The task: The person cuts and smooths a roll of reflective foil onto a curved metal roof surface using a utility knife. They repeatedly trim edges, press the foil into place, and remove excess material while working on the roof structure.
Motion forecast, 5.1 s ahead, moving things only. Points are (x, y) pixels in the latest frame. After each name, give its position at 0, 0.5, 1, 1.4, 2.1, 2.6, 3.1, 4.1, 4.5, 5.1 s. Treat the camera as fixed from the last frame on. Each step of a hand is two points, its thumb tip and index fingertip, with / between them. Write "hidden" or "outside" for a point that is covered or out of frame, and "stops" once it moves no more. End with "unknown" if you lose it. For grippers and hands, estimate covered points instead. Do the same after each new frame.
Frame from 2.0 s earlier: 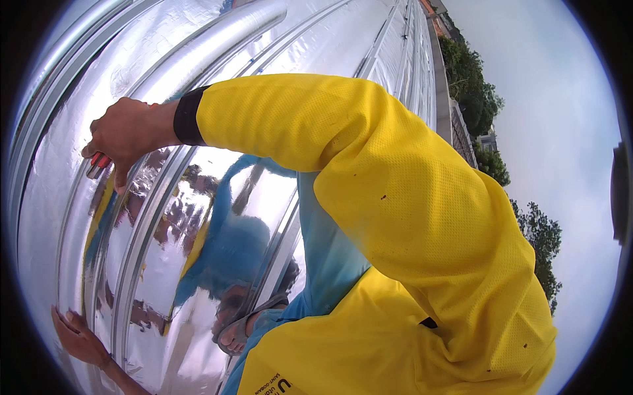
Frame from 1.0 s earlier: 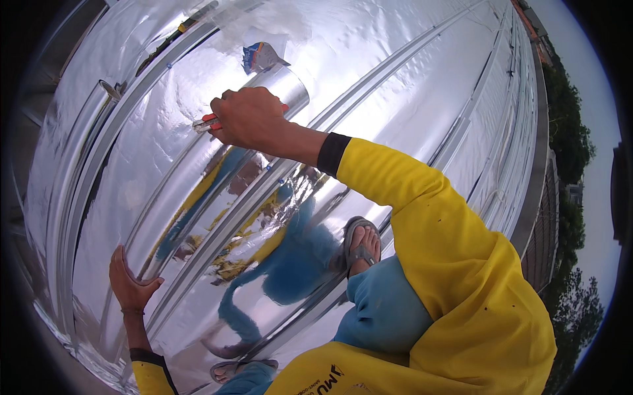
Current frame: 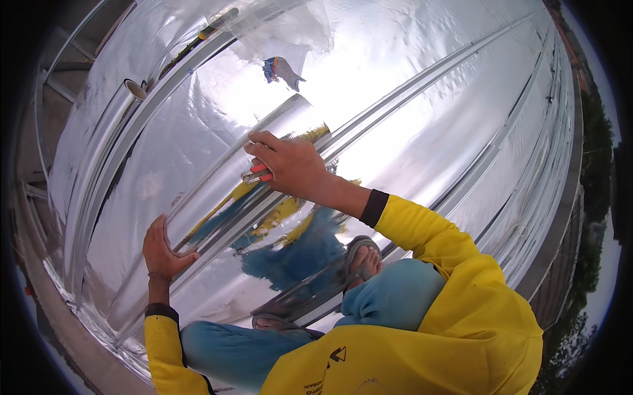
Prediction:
red utility knife: (260, 173) (289, 60) (282, 43) (171, 200) (314, 11) (228, 88) (218, 119) (197, 167) (271, 94) (233, 80)
clear plastic wrapper with blue label: (280, 67) (278, 63) (252, 48) (150, 185) (234, 51) (196, 149) (208, 148) (130, 158) (197, 174) (177, 141)
roll of silver foil: (213, 202) (174, 255) (183, 260) (187, 260) (191, 376) stops
left hand: (198, 252)/(163, 214) (184, 237)/(169, 219) (181, 237)/(168, 222) (180, 231)/(165, 217) (197, 137)/(195, 115) (160, 141)/(161, 122) (186, 139)/(187, 126) (89, 171)/(94, 147) (130, 209)/(159, 183) (186, 200)/(168, 202)
right hand: (269, 173)/(253, 150) (283, 83)/(300, 48) (288, 55)/(287, 40) (185, 218)/(194, 174) (203, 68)/(272, 10) (163, 150)/(186, 158) (205, 139)/(194, 112) (187, 221)/(169, 152) (253, 109)/(258, 104) (208, 74)/(224, 64)

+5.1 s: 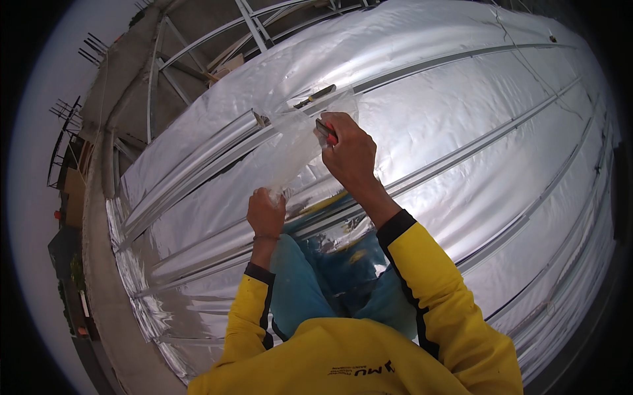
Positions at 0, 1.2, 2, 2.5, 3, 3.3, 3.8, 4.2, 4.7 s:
red utility knife: (329, 135) (328, 142) (302, 176) (333, 150) (322, 147) (311, 158) (320, 154) (341, 149) (316, 152)
clear plastic wrapper with blue label: (289, 158) (295, 176) (259, 159) (311, 178) (289, 167) (279, 168) (283, 154) (308, 183) (315, 190)
left hand: (280, 196)/(268, 192) (285, 202)/(281, 195) (232, 130)/(226, 124) (285, 182)/(291, 164) (265, 177)/(266, 169) (260, 151)/(249, 132) (275, 165)/(266, 146) (293, 197)/(296, 182) (291, 197)/(299, 186)
right hand: (319, 130)/(326, 127) (327, 146)/(331, 142) (287, 191)/(289, 192) (322, 160)/(324, 163) (313, 155)/(325, 151) (293, 178)/(295, 171) (308, 170)/(307, 168) (326, 169)/(327, 161) (311, 160)/(308, 146)

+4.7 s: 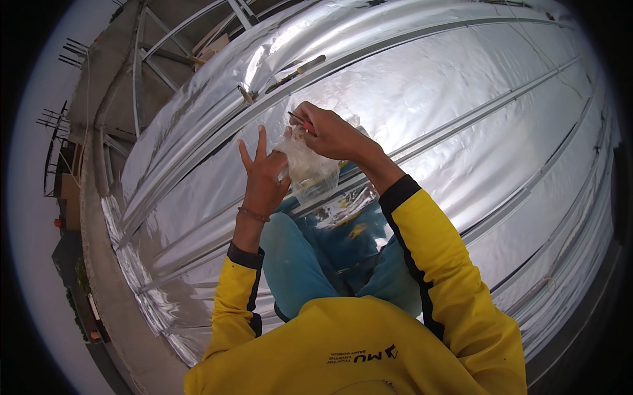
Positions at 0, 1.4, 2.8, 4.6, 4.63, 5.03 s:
red utility knife: (307, 125) (291, 147) (310, 125) (297, 142) (296, 142) (291, 141)
clear plastic wrapper with blue label: (309, 166) (301, 181) (290, 154) (289, 171) (287, 171) (294, 165)
left hand: (284, 175)/(291, 162) (286, 177)/(288, 170) (291, 159)/(283, 144) (315, 177)/(281, 147) (316, 177)/(280, 147) (311, 161)/(291, 148)
right hand: (302, 134)/(298, 120) (287, 162)/(299, 157) (293, 138)/(301, 132) (285, 145)/(293, 143) stops

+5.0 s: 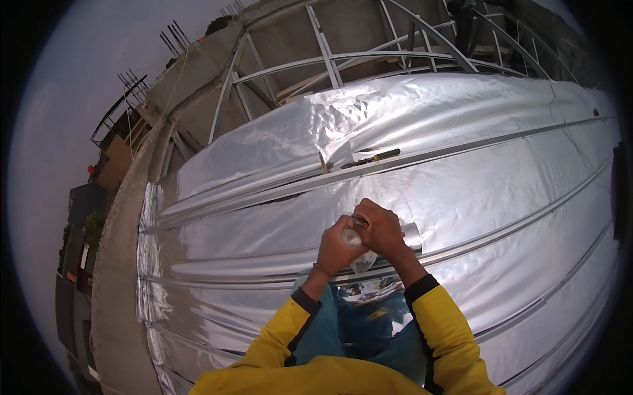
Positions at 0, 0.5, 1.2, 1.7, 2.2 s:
red utility knife: (359, 220) (368, 208) (377, 208) (372, 211) (380, 213)
clear plastic wrapper with blue label: (354, 240) (338, 254) (343, 21) hidden hidden
roll of silver foil: (292, 264) (292, 264) (292, 264) (315, 260) (320, 257)
left hand: (369, 241)/(356, 225) (342, 244)/(333, 237) (329, 105)/(302, 82) (306, 270)/(296, 250) (307, 268)/(300, 247)
right hand: (354, 223)/(360, 218) (361, 206)/(366, 204) (373, 205)/(376, 205) (366, 209)/(372, 213) (374, 213)/(378, 215)

